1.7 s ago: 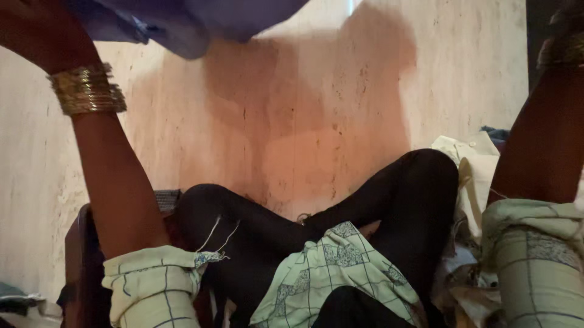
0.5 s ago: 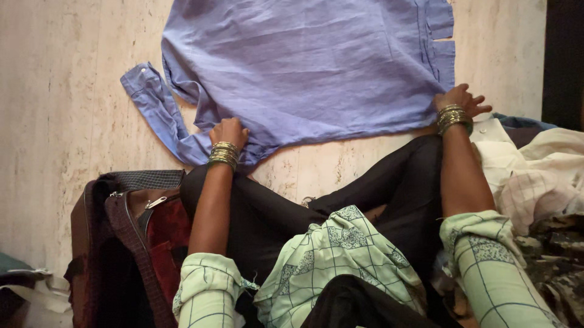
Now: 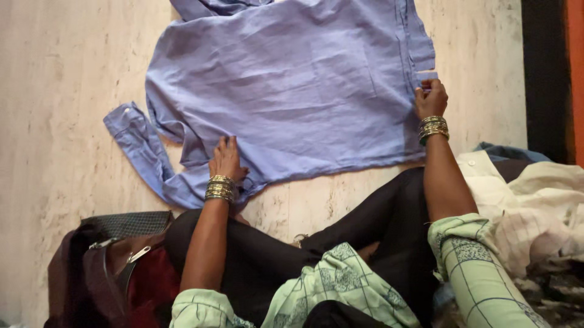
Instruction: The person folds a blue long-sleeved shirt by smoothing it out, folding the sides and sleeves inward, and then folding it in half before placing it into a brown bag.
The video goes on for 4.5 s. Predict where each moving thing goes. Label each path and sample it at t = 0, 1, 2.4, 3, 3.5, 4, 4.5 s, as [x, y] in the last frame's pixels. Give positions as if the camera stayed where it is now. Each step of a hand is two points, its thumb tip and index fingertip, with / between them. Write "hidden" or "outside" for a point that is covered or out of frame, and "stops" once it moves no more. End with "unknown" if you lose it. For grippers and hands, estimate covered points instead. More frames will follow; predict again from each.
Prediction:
left hand: [249, 171]/[233, 134] [262, 174]/[242, 137] [280, 156]/[270, 137] [246, 149]/[228, 139] [270, 148]/[252, 134] [274, 146]/[266, 128] [260, 142]/[254, 125]
right hand: [417, 85]/[426, 80] [337, 102]/[347, 82] [318, 137]/[331, 116] [338, 125]/[357, 107] [334, 126]/[354, 107] [306, 142]/[308, 121] [353, 108]/[362, 90]

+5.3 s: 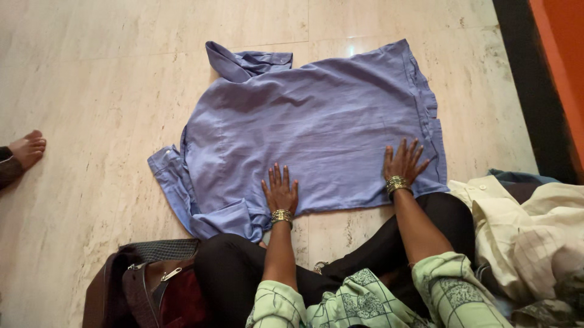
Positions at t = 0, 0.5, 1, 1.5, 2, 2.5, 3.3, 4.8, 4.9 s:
left hand: [295, 181]/[285, 165] [293, 181]/[279, 167] [247, 187]/[228, 189] [249, 185]/[231, 186] [283, 163]/[271, 148] [271, 170]/[254, 159] [276, 168]/[260, 155] [275, 165]/[258, 151] [274, 171]/[257, 156]
right hand: [384, 147]/[400, 137] [330, 177]/[336, 156] [337, 171]/[346, 151] [367, 156]/[386, 144] [318, 159]/[327, 132] [366, 139]/[386, 122] [350, 148]/[368, 128] [350, 146]/[369, 125] [349, 152]/[368, 131]

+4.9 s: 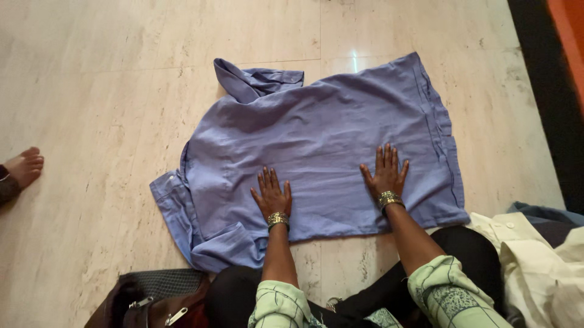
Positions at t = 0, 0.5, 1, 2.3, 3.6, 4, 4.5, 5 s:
blue long-sleeved shirt: [319, 157] [327, 168] [325, 164] [322, 151] [321, 150] [322, 149] [317, 150] [332, 162]
left hand: [287, 183]/[270, 168] [285, 195]/[270, 181] [284, 188]/[269, 174] [284, 171]/[269, 158] [283, 167]/[268, 155] [284, 168]/[269, 155] [285, 187]/[269, 173] [306, 227]/[288, 212]
right hand: [361, 166]/[380, 146] [363, 178]/[382, 158] [361, 171]/[381, 151] [360, 155]/[380, 136] [357, 152]/[378, 134] [358, 154]/[377, 136] [391, 168]/[406, 152] [396, 207]/[406, 190]

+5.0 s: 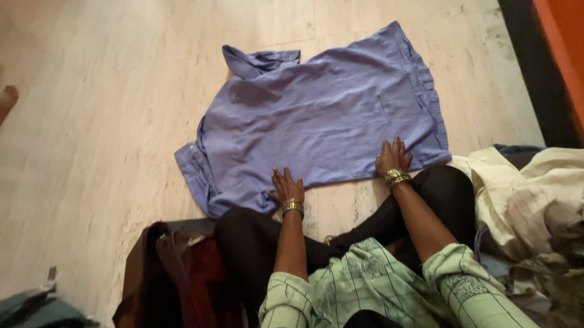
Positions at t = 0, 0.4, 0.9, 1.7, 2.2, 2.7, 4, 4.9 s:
blue long-sleeved shirt: [319, 118] [322, 125] [323, 130] [336, 132] [331, 134] [324, 136] [328, 136] [328, 119]
left hand: [299, 179]/[284, 167] [296, 205]/[283, 184] [293, 209]/[288, 195] [270, 202]/[264, 197] [255, 195]/[251, 191] [245, 196]/[242, 197] [252, 203]/[249, 175] [210, 160]/[203, 161]
right hand: [379, 155]/[387, 140] [418, 149]/[428, 140] [427, 156]/[445, 150] [442, 149]/[455, 146] [451, 151]/[463, 153] [456, 148]/[477, 141] [448, 155]/[464, 142] [460, 127]/[463, 124]

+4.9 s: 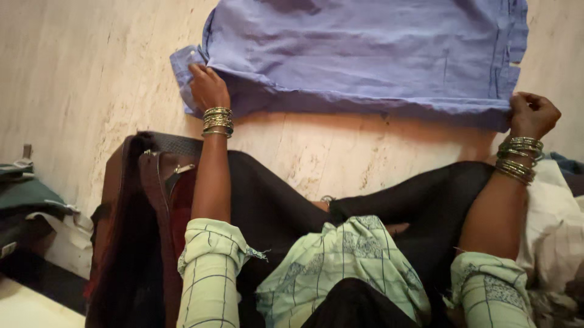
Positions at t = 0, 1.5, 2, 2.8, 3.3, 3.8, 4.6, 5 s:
blue long-sleeved shirt: [360, 47] [359, 61] [357, 71] [356, 61] [350, 62] [351, 67] [355, 65] [344, 66]
left hand: [207, 66]/[199, 66] [301, 122]/[282, 103] [299, 114]/[302, 104] [304, 88]/[295, 64] [314, 97]/[303, 76] [307, 102]/[300, 82] [285, 100]/[265, 92] [294, 106]/[274, 95]
right hand: [514, 98]/[519, 95] [394, 134]/[412, 97] [427, 107]/[431, 93] [427, 90]/[447, 65] [355, 115]/[364, 89] [356, 118]/[365, 93] [319, 99]/[323, 89] [224, 81]/[220, 60]

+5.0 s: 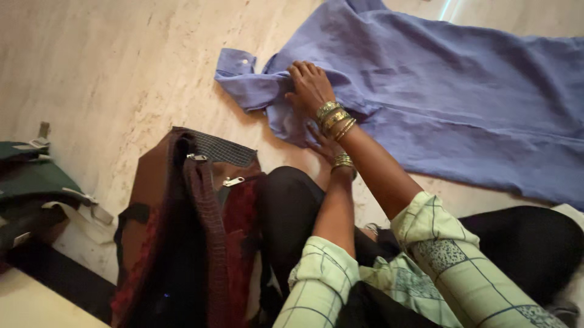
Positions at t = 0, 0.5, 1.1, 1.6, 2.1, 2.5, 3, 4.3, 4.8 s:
blue long-sleeved shirt: [429, 96] [423, 98] [436, 98] [440, 97] [436, 100] [434, 104] [435, 106] [430, 103] [430, 104]
left hand: [353, 125]/[332, 111] [355, 125]/[329, 109] [353, 128]/[327, 112] [360, 122]/[344, 118] [337, 88]/[348, 103] [346, 109]/[344, 97] [328, 93]/[325, 83] [319, 121]/[305, 115] [398, 149]/[390, 123]
right hand: [291, 93]/[292, 70] [370, 45]/[367, 40] [440, 92]/[468, 79] [402, 73]/[404, 76] [552, 151]/[532, 133] [561, 169]/[539, 159] [528, 147]/[516, 136] [532, 157]/[561, 173] [408, 157]/[420, 133]

